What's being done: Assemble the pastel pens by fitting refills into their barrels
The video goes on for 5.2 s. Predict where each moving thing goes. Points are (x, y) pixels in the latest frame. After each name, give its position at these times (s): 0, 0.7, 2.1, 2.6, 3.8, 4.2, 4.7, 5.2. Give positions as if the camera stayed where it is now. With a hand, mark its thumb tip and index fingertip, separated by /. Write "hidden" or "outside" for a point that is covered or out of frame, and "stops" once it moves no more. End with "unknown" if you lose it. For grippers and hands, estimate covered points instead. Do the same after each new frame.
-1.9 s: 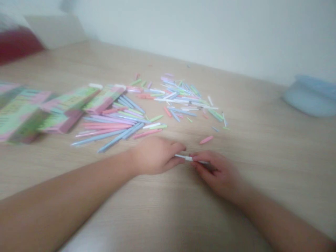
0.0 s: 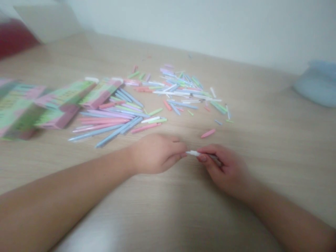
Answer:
white pen barrel: (188, 153) hidden hidden (180, 154) (179, 138) (178, 136) (180, 138) (180, 139)
white pen tip section: (195, 153) (212, 149) (215, 157) hidden hidden hidden hidden hidden
thin white pen refill: hidden (194, 150) (193, 152) (189, 155) (198, 139) (205, 132) stops
left hand: (184, 156)/(180, 157) (184, 153)/(178, 157) (185, 156)/(179, 157) (185, 159)/(184, 149) (173, 141)/(183, 135) (172, 138)/(180, 131) (174, 139)/(183, 134) (173, 140)/(184, 135)
right hand: (201, 156)/(196, 154) (216, 139)/(215, 148) (200, 156)/(197, 157) (195, 159)/(195, 165) (211, 141)/(208, 147) (217, 135)/(211, 142) (218, 133)/(214, 145) (217, 135)/(210, 143)

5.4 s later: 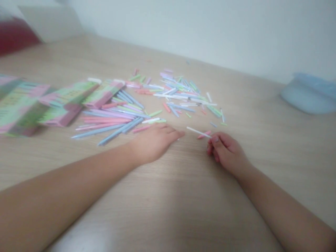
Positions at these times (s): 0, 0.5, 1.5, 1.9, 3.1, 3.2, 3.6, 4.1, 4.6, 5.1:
thin white pen refill: (201, 133) (200, 133) (201, 133) (200, 132) (202, 130) (203, 128) (204, 127) (199, 133) (194, 138) (195, 138)
short white plastic rod: hidden (204, 142) (204, 142) (204, 142) (204, 142) (204, 142) (204, 142) (204, 142) (198, 145) (193, 148)
left hand: (171, 140)/(184, 134) (172, 139)/(180, 136) (169, 138)/(187, 129) (180, 153)/(175, 152) (179, 166)/(182, 169) (177, 161)/(180, 163) (166, 131)/(163, 132) (172, 135)/(167, 135) (173, 137)/(169, 138) (173, 137)/(169, 138)
right hand: (212, 136)/(206, 144) (211, 136)/(209, 147) (212, 136)/(209, 146) (212, 136)/(209, 147) (214, 134)/(209, 144) (216, 133)/(211, 144) (215, 133)/(212, 140) (209, 138)/(201, 137) (204, 143)/(200, 143) (206, 142)/(200, 141)

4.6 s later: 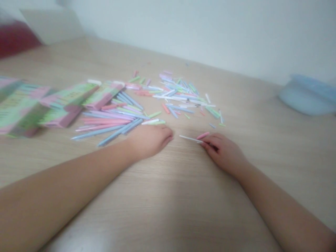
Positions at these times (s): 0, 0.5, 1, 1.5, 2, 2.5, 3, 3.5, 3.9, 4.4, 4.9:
thin white pen refill: (193, 139) (194, 139) (181, 146) (182, 147) (182, 148) (183, 149) (183, 148) (181, 151) (178, 155) (178, 156) (181, 149)
short white plastic rod: (197, 146) (192, 149) (186, 152) (186, 153) (186, 154) (187, 154) (188, 154) (188, 157) (188, 156) (187, 155) (187, 153)
left hand: (172, 138)/(168, 139) (172, 138)/(168, 139) (181, 150)/(180, 150) (181, 151)/(180, 151) (181, 152)/(180, 153) (181, 153)/(180, 153) (181, 153)/(181, 153) (184, 156)/(186, 156) (184, 157)/(187, 159) (183, 156)/(186, 158) (183, 154)/(184, 155)
right hand: (203, 144)/(199, 144) (204, 143)/(199, 142) (191, 153)/(187, 156) (191, 154)/(187, 157) (192, 155)/(188, 158) (192, 156)/(189, 159) (192, 156)/(190, 158) (191, 159)/(186, 159) (190, 160)/(183, 158) (189, 159)/(186, 158) (193, 156)/(190, 157)

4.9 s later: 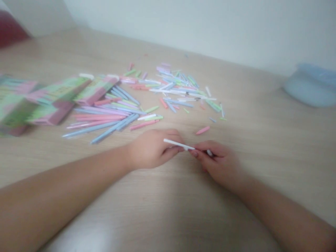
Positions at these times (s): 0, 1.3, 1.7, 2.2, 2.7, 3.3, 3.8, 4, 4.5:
white pen barrel: hidden hidden hidden hidden hidden hidden (175, 159) (175, 158) (176, 151)
white pen tip section: (209, 153) (224, 150) (223, 150) (217, 150) (213, 150) (208, 149) (205, 146) stops
thin white pen refill: (180, 145) (195, 143) (195, 144) (193, 142) (191, 142) (193, 144) stops
short white plastic rod: (186, 149) (178, 138) (178, 140) (179, 139) (179, 140) (184, 146) (189, 150) (191, 152) (196, 157)
left hand: (182, 150)/(183, 151) (175, 138)/(175, 139) (175, 140)/(176, 140) (176, 140)/(177, 139) (176, 141)/(177, 140) (180, 147)/(181, 146) (186, 166)/(187, 167) (188, 167)/(188, 163) (176, 155)/(188, 144)
right hand: (192, 152)/(189, 153) (209, 149)/(207, 152) (210, 148)/(207, 151) (205, 148)/(205, 150) (201, 148)/(200, 145) (198, 155)/(196, 142) (197, 171)/(189, 166) (195, 170)/(191, 166) (197, 161)/(195, 160)

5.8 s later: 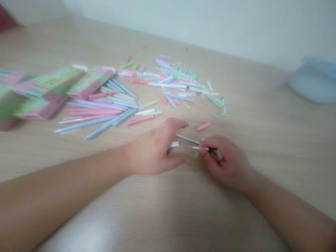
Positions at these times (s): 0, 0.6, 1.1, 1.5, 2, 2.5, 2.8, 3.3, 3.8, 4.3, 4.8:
white pen barrel: (174, 145) hidden hidden hidden hidden hidden hidden (176, 145) (179, 149) stops
white pen tip section: hidden hidden hidden hidden hidden (212, 155) (211, 148) (206, 145) (204, 155) (195, 156) (194, 155)
short white plastic rod: (200, 148) (189, 151) (192, 150) (187, 151) hidden hidden hidden hidden hidden hidden hidden
left hand: (182, 159)/(187, 127) (183, 171)/(199, 128) (183, 171)/(200, 129) (184, 171)/(200, 132) (185, 171)/(202, 132) (190, 167)/(198, 133) (186, 149)/(190, 137) (179, 152)/(191, 141) (174, 160)/(194, 135) (175, 162)/(195, 136) (176, 161)/(197, 132)
right hand: (200, 153)/(200, 150) (193, 156)/(191, 154) (195, 154)/(193, 153) (191, 155)/(187, 153) (192, 158)/(185, 151) (201, 153)/(196, 150) (217, 146)/(212, 141) (208, 146)/(206, 146) (208, 157)/(209, 153) (200, 161)/(199, 155) (200, 159)/(199, 156)

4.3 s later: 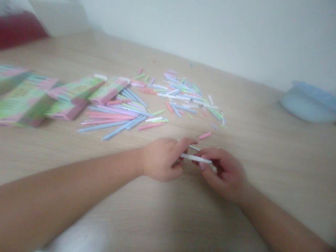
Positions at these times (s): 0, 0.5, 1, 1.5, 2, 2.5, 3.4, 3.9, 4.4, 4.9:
white pen tip section: (199, 159) (198, 159) (197, 160) (204, 143) (202, 144) (202, 144) (202, 144) (204, 145) (201, 145) (209, 149)
thin white pen refill: (193, 148) (193, 148) (193, 148) (193, 148) (192, 148) (199, 146) (186, 159) (196, 155) (195, 152) (193, 150)
left hand: (179, 165)/(197, 144) (179, 165)/(199, 140) (179, 164)/(200, 142) (184, 157)/(194, 142) (182, 155)/(196, 140) (179, 155)/(192, 139) (180, 159)/(191, 143) (186, 155)/(183, 156) (182, 155)/(185, 155) (181, 153)/(184, 153)
right hand: (201, 166)/(201, 161) (201, 165)/(201, 162) (201, 167)/(200, 162) (209, 145)/(209, 145) (200, 154)/(198, 152) (209, 152)/(208, 152) (193, 166)/(191, 166) (212, 149)/(205, 143) (206, 150)/(201, 146) (215, 152)/(207, 149)

